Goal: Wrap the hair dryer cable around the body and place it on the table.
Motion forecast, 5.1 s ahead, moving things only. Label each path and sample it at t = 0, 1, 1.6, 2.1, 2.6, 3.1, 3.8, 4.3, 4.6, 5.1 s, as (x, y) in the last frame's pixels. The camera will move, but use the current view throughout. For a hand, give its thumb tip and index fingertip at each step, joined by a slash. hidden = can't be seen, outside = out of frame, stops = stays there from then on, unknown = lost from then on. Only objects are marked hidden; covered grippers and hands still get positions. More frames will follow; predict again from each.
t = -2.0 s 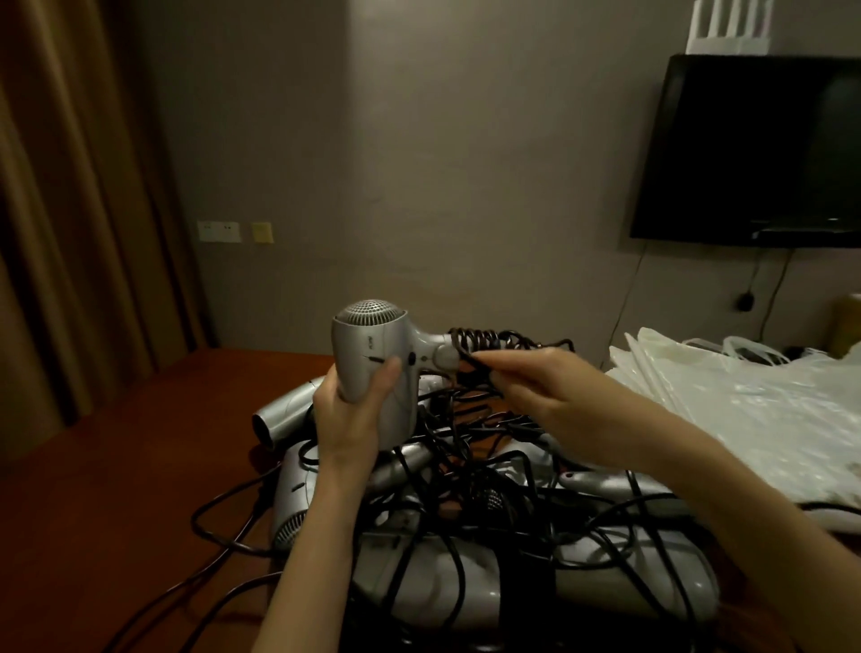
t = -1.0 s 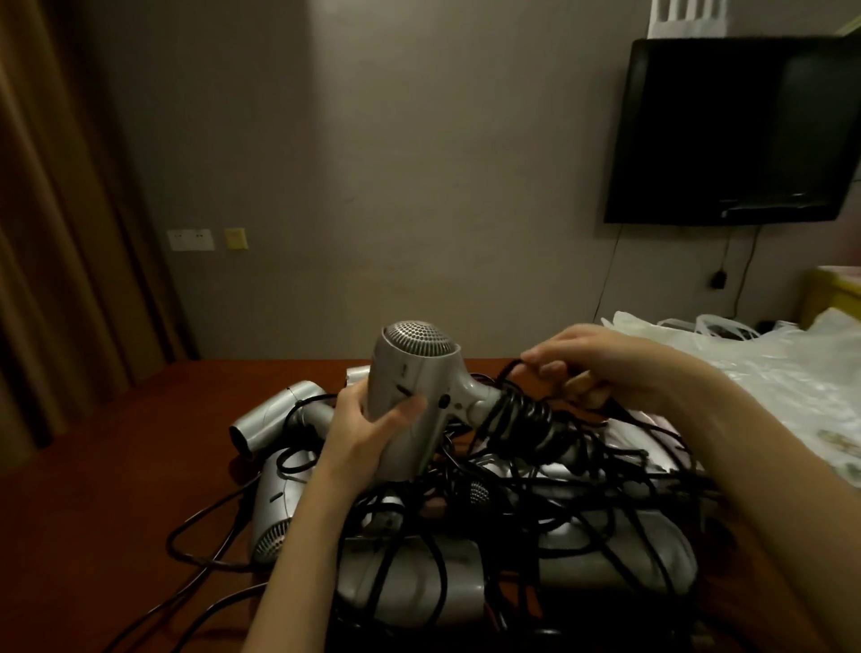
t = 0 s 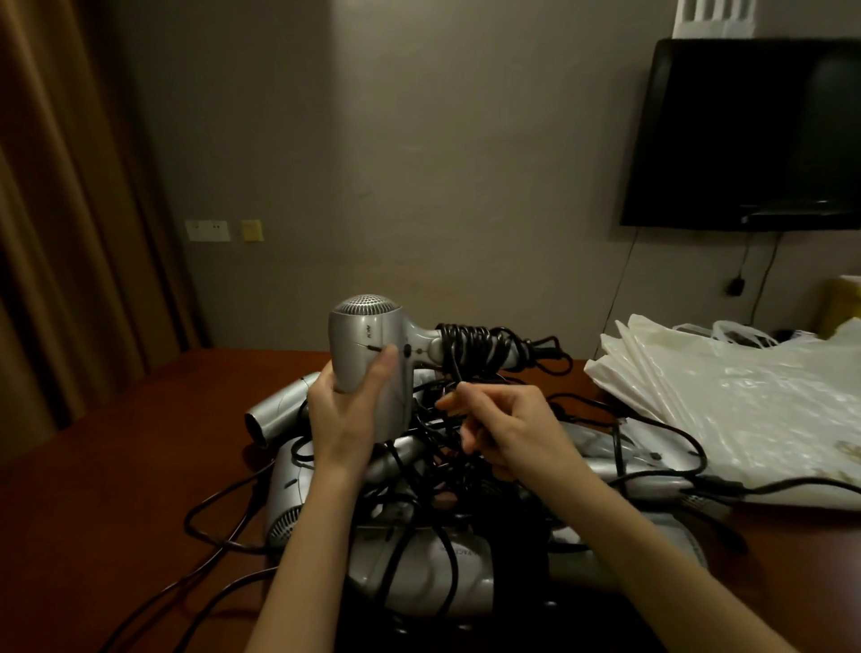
silver hair dryer with black cord: (393, 351) (424, 384) (392, 354) (389, 342) (365, 358) (228, 361) outside (13, 465) (6, 467) outside
left hand: (393, 350)/(388, 358) (422, 396)/(419, 375) (390, 355)/(383, 353) (378, 338)/(390, 345) (354, 351)/(382, 382) (109, 327)/(152, 364) outside outside outside outside
right hand: (457, 383)/(435, 407) (548, 369)/(558, 398) (481, 386)/(453, 394) (479, 374)/(476, 411) (488, 392)/(456, 405) (276, 359)/(265, 408) (2, 475)/outside outside/(23, 493) outside/(25, 483) outside/(7, 478)

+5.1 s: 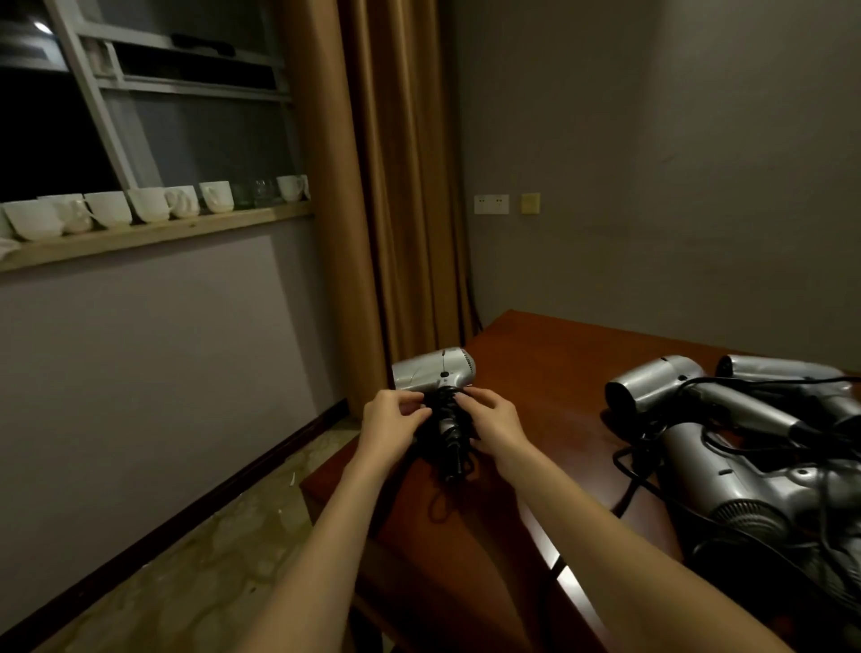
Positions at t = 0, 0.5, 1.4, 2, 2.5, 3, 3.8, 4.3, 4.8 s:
silver hair dryer with black cord: (441, 373) (434, 367) (439, 361) (474, 369) (480, 367) stops
silver hair dryer with black cord: (669, 384) (669, 384) (669, 384) (669, 384) (677, 385) (679, 358) (688, 285) (591, 295) (673, 266)
left hand: (427, 411)/(423, 395) (444, 375)/(471, 379) (459, 404)/(441, 391) (456, 401)/(450, 382) (665, 440)/(662, 422) (694, 404)/(663, 343) (731, 344)/(654, 304) (692, 289)/(702, 302) (781, 310)/(768, 318)
right hand: (452, 396)/(456, 388) (454, 389)/(450, 353) (467, 399)/(487, 380) (538, 398)/(540, 400) (746, 420)/(814, 441) (779, 360)/(819, 381) outside (839, 409)/(857, 419) (860, 394)/outside

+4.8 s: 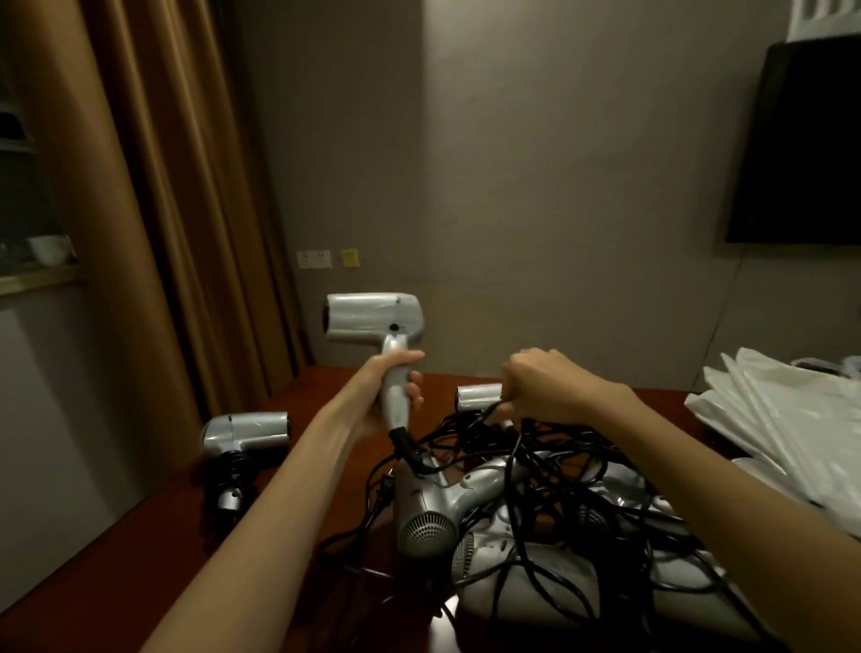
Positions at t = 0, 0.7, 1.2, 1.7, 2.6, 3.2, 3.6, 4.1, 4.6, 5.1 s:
silver hair dryer with black cord: (387, 326) (443, 340) (375, 308) (453, 321) (417, 318) (445, 312) (378, 315) (471, 348) (380, 325) (486, 344)
left hand: (428, 360)/(423, 367) (513, 376)/(510, 370) (448, 338)/(442, 339) (520, 349)/(529, 351) (484, 343)/(488, 336) (519, 328)/(532, 331) (442, 334)/(443, 340) (551, 361)/(560, 366) (460, 328)/(457, 330) (570, 371)/(571, 371)
right hand: (478, 414)/(518, 414) (510, 371)/(532, 383) (548, 370)/(554, 384) (509, 341)/(516, 349) (518, 299)/(528, 320) (520, 357)/(546, 389) (601, 417)/(614, 435) (543, 368)/(549, 389) (610, 436)/(623, 451) (565, 355)/(580, 400)

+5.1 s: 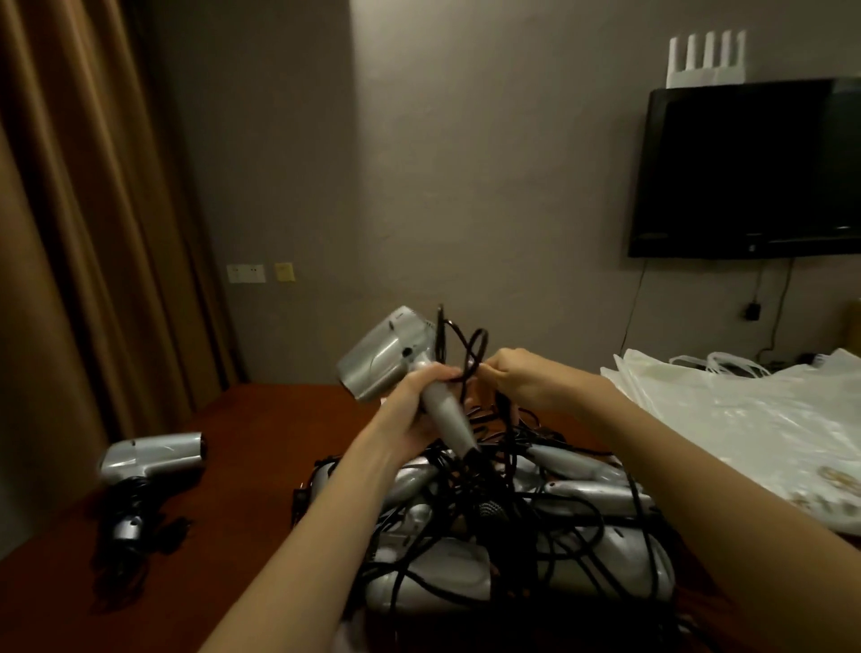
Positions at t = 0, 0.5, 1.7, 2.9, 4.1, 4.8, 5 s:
silver hair dryer with black cord: (400, 353) (356, 351) (361, 342) (370, 341) (385, 332) (344, 337) (348, 334)
left hand: (464, 374)/(472, 374) (430, 358)/(421, 365) (429, 354)/(418, 364) (439, 353)/(438, 354) (450, 354)/(444, 356) (420, 339)/(421, 344) (418, 334)/(420, 336)
right hand: (463, 360)/(476, 401) (501, 425)/(528, 446) (519, 443)/(531, 451) (537, 425)/(550, 438) (483, 416)/(494, 403) (465, 357)/(463, 355) (460, 322)/(458, 316)

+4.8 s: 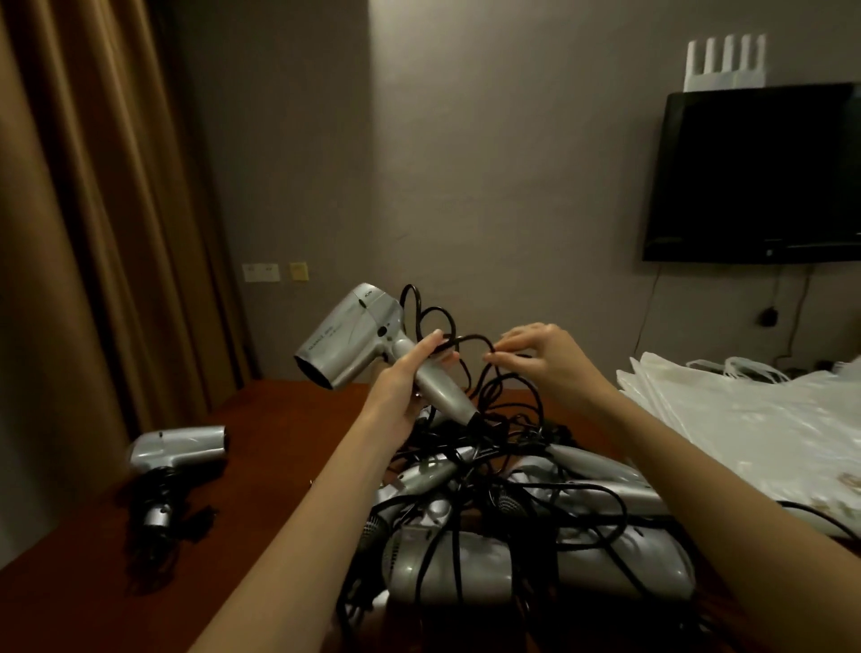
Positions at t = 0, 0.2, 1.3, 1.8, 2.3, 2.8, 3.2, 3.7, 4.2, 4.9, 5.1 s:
silver hair dryer with black cord: (369, 334) (373, 332) (365, 348) (305, 339) (287, 319) (384, 334) (396, 343) (403, 332) (381, 320) (449, 317) (455, 313)
left hand: (444, 337)/(442, 343) (443, 332)/(442, 335) (434, 351)/(434, 358) (373, 323)/(371, 328) (359, 305)/(359, 305) (458, 346)/(461, 342) (466, 357)/(466, 359) (465, 357)/(468, 359) (464, 318)/(449, 346) (516, 310)/(503, 343) (488, 346)/(489, 355)
right hand: (487, 356)/(484, 354) (484, 321)/(480, 316) (465, 363)/(475, 350) (453, 431)/(426, 421) (453, 330)/(454, 328) (482, 303)/(482, 313) (521, 309)/(515, 319) (522, 314)/(517, 329) (561, 330)/(559, 352) (499, 389)/(508, 374) (502, 375)/(503, 366)

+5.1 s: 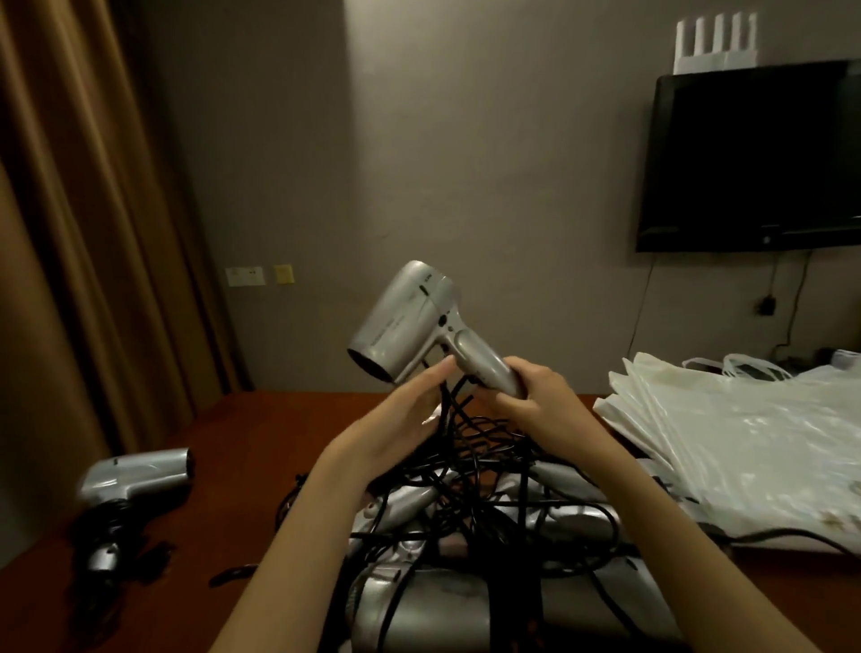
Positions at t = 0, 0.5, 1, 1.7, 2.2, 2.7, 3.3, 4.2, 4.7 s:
silver hair dryer with black cord: (424, 323) (393, 392) (346, 403) (370, 342) (376, 357) (415, 401) (402, 410) (381, 410) (401, 416)
left hand: (458, 361)/(465, 367) (406, 405)/(393, 400) (344, 409)/(355, 407) (352, 346)/(377, 345) (367, 358)/(388, 363) (405, 413)/(398, 387) (397, 417)/(394, 400) (384, 414)/(365, 398) (393, 426)/(395, 403)
right hand: (477, 391)/(479, 380) (461, 440)/(454, 407) (522, 427)/(515, 421) (515, 382)/(498, 397) (540, 404)/(548, 427) (546, 385)/(536, 381) (519, 453)/(503, 476) (514, 424)/(487, 400) (508, 460)/(486, 471)

